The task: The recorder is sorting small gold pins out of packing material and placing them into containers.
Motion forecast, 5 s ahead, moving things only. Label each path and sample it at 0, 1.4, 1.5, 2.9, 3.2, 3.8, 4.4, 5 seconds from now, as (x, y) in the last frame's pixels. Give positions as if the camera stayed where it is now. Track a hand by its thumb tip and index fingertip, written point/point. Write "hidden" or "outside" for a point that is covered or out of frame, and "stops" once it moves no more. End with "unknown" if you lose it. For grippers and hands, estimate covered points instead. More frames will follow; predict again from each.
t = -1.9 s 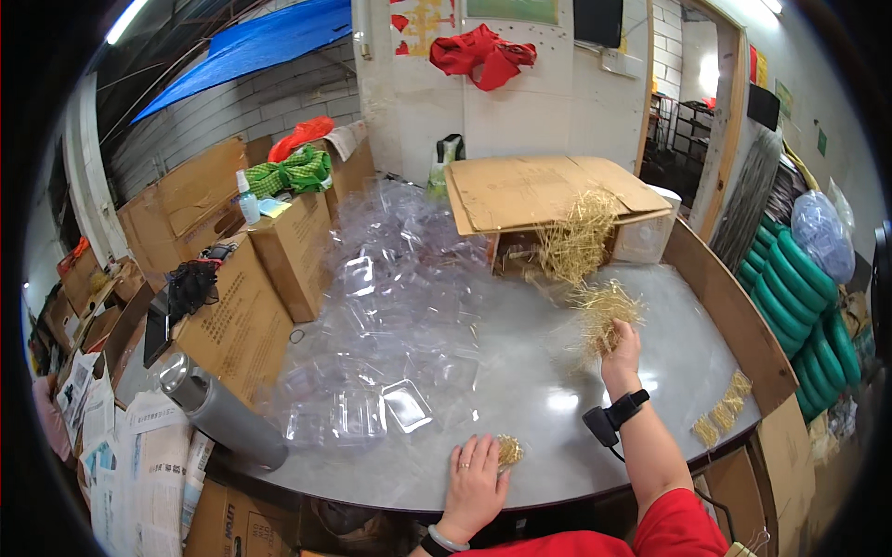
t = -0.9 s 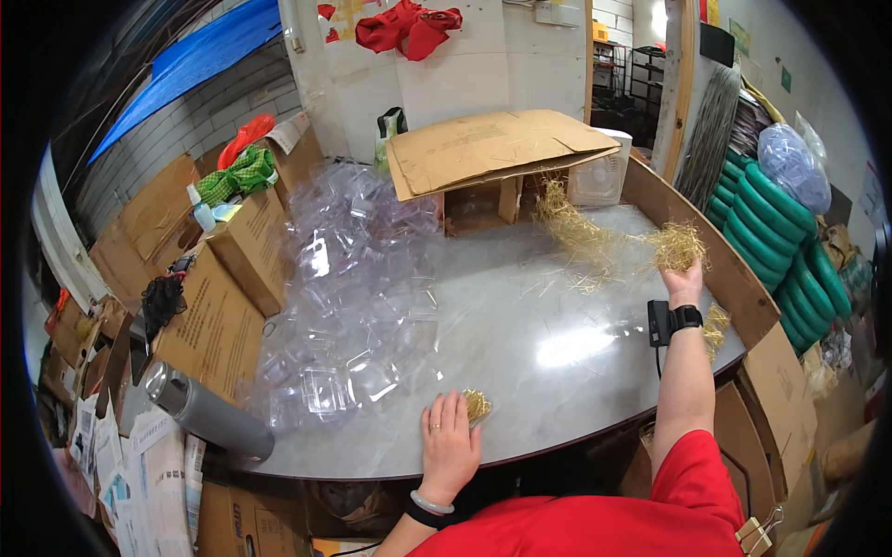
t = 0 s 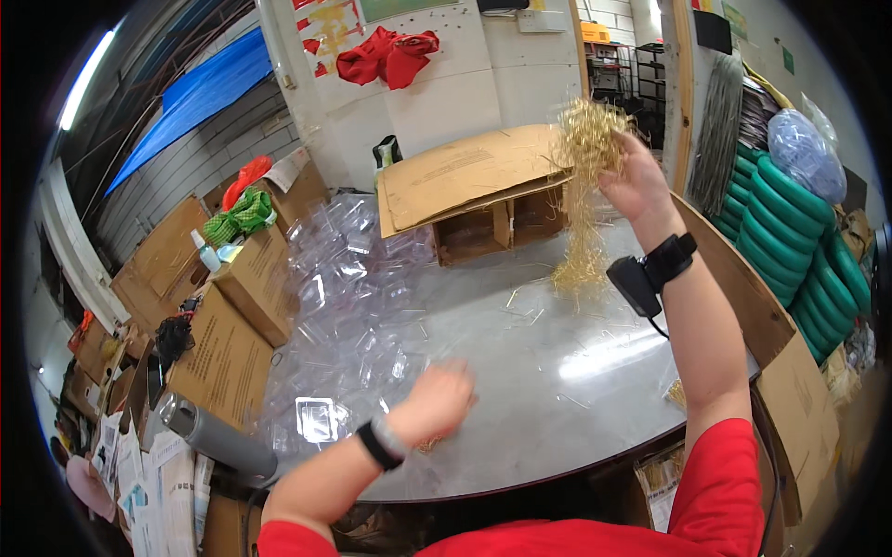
tangled bunch of gold pins: (588, 142) (597, 202) (600, 203) (595, 223) (599, 226) (510, 216) (547, 214) (579, 222)
left hand: (469, 402)/(467, 370) (425, 242)/(423, 236) (427, 242)/(425, 237) (412, 172)/(414, 175) (403, 153)/(407, 149) (462, 192)/(454, 193) (491, 221)/(478, 217) (518, 224)/(515, 226)
right hand: (615, 135)/(598, 130) (613, 203)/(598, 201) (611, 205)/(596, 204) (619, 213)/(596, 209) (626, 219)/(600, 209) (545, 201)/(533, 199) (589, 199)/(605, 181) (620, 200)/(627, 192)

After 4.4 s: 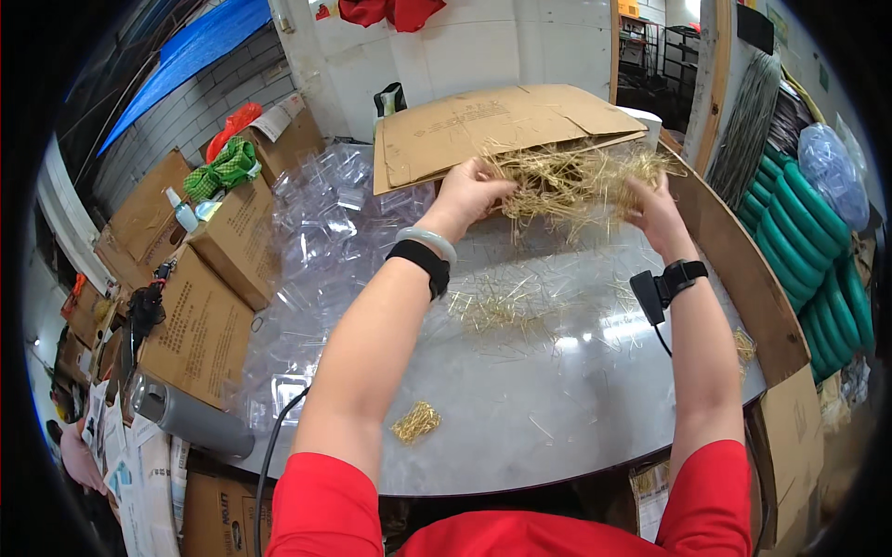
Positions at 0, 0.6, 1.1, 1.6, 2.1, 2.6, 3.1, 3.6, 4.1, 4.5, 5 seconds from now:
tangled bunch of gold pins: (578, 184) (613, 198) (655, 200) (651, 179) (640, 184) (674, 181) (667, 181) (666, 160) (667, 129) (686, 132) (701, 204)
left hand: (514, 184)/(499, 177) (545, 190)/(540, 192) (573, 204)/(569, 203) (572, 194)/(570, 196) (590, 212)/(576, 202) (517, 319)/(517, 289) (391, 445)/(395, 426) (363, 465)/(368, 456) (506, 510)/(524, 487) (630, 477)/(655, 446) (631, 479)/(671, 436)
right hand: (628, 175)/(645, 157) (659, 180)/(665, 173) (672, 198)/(679, 195) (676, 170)/(658, 165) (652, 178)/(648, 175) (683, 173)/(679, 168) (679, 176)/(674, 170) (675, 147)/(665, 143) (683, 116)/(669, 111) (703, 119)/(686, 108) (732, 190)/(711, 177)

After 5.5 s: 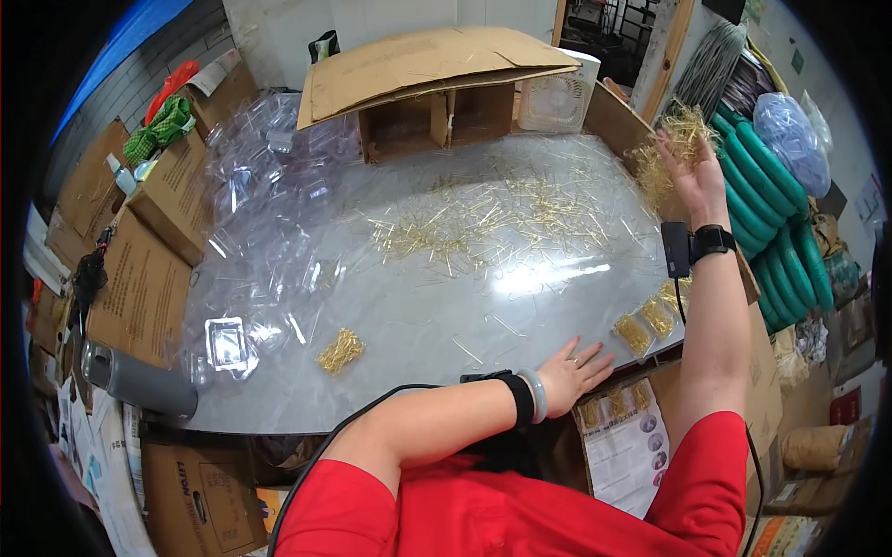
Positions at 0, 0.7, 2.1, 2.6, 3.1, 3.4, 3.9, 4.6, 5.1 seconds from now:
tangled bunch of gold pins: (677, 143) (677, 146) (655, 149) (616, 125) (594, 118) (589, 113) (426, 158) (455, 254) (496, 236)
left hand: (564, 399)/(608, 367) (568, 393)/(608, 369) (635, 123)/(622, 116) (531, 222)/(506, 221) (448, 235)/(414, 220) (460, 324)/(451, 287) (420, 408)/(416, 379) (465, 416)/(473, 382) (462, 415)/(469, 383)
right hand: (693, 134)/(677, 124) (682, 137)/(671, 132) (644, 153)/(640, 150) (609, 126)/(611, 129) (586, 123)/(586, 122) (588, 113)/(580, 112) (441, 153)/(426, 156) (455, 252)/(451, 249) (513, 231)/(503, 229)

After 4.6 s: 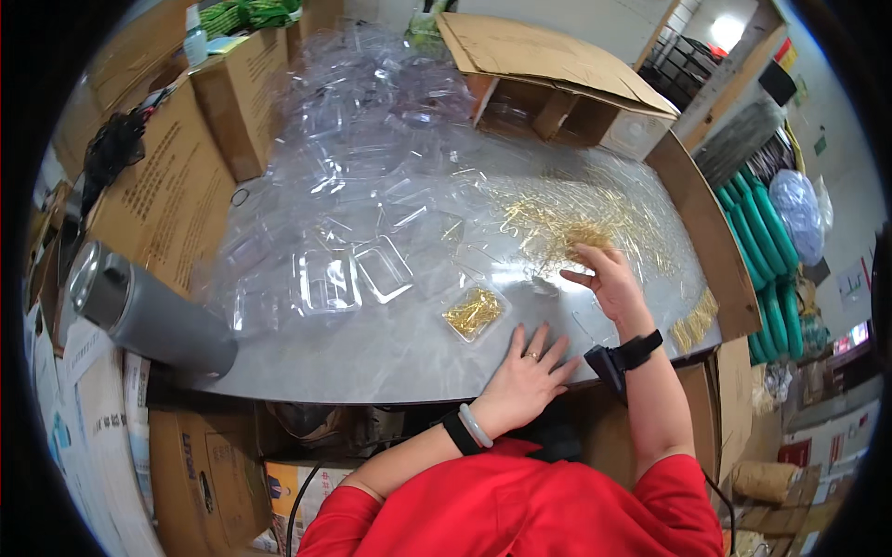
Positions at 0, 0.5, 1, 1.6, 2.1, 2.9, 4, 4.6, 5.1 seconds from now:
tangled bunch of gold pins: (583, 244) (619, 238) (616, 147) (664, 191) (675, 237) (640, 128) (529, 139) (527, 124) (520, 136)
left hand: (561, 390)/(575, 359) (559, 389)/(570, 359) (556, 388)/(567, 358) (556, 389)/(568, 358) (553, 386)/(566, 353) (546, 384)/(557, 350) (555, 395)/(563, 359) stops
right hand: (586, 242)/(577, 238) (637, 238)/(625, 234) (662, 140)/(638, 129) (697, 183)/(671, 172) (686, 234)/(674, 227) (657, 125)/(641, 117) (543, 123)/(536, 120) (535, 116)/(526, 120) (525, 138)/(523, 138)

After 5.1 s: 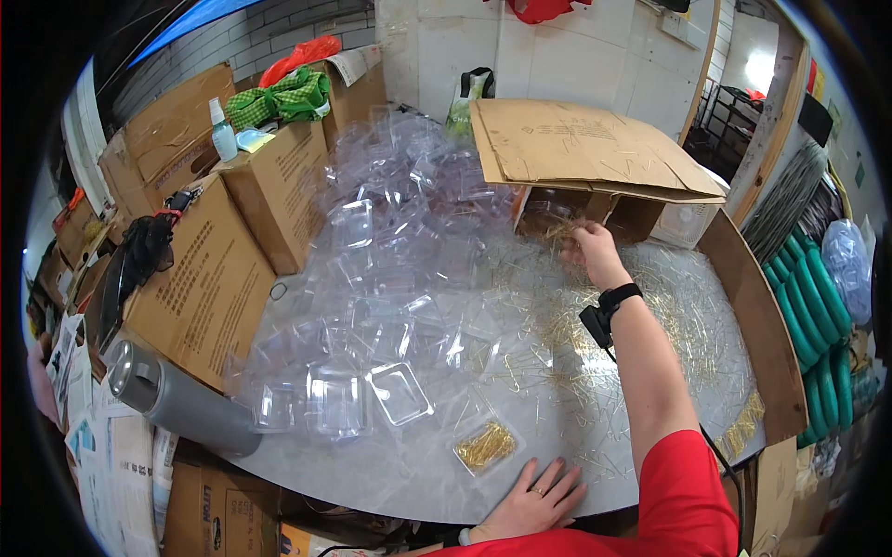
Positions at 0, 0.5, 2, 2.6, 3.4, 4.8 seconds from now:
flattened brown cardboard sheet: (592, 148) (592, 148) (606, 135) (611, 128) (607, 164) (836, 314)
left hand: (569, 518)/(583, 485) (568, 517)/(582, 483) (554, 508)/(573, 477) (553, 512)/(573, 480) (553, 466)/(536, 406) (666, 529)/(698, 471)
right hand: (571, 240)/(570, 238) (579, 245)/(580, 249) (644, 189)/(659, 181) (647, 202)/(652, 194) (658, 262)/(658, 251) (835, 425)/(835, 405)

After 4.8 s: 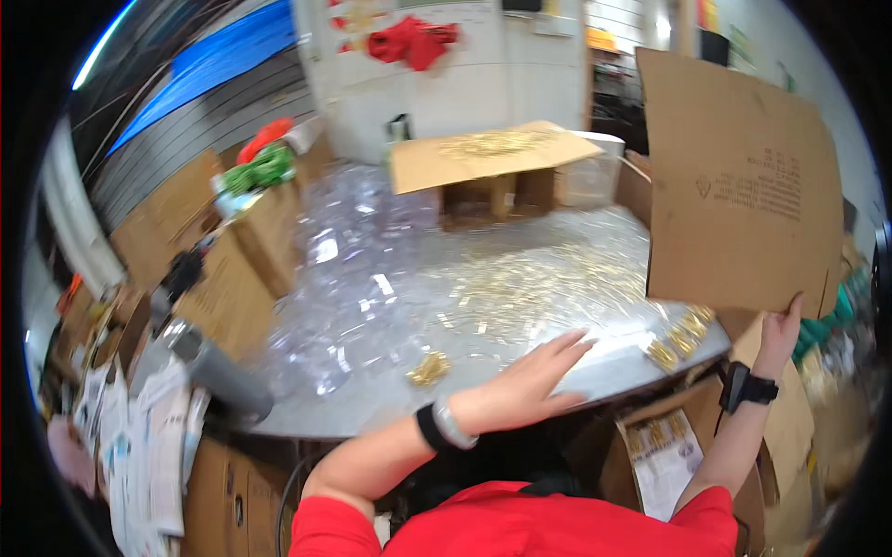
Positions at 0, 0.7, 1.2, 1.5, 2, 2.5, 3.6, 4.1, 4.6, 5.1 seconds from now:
flattened brown cardboard sheet: (743, 192) (782, 394) (771, 397) (764, 393) stops
left hand: (582, 394)/(588, 336) (448, 424)/(453, 412) (461, 413)/(465, 403) (462, 412)/(465, 402) (473, 423)/(463, 392) (493, 417)/(479, 382) (503, 413)/(509, 385) (507, 412)/(508, 377) (503, 411)/(509, 384) (502, 412)/(500, 374)
right hand: (799, 293)/(791, 277) (785, 442)/(784, 436) (766, 436)/(763, 445) (708, 362)/(706, 359) (516, 381)/(526, 349) (503, 401)/(496, 374) (521, 404)/(513, 373) (518, 405)/(515, 369) (520, 408)/(510, 381) (521, 407)/(510, 371)

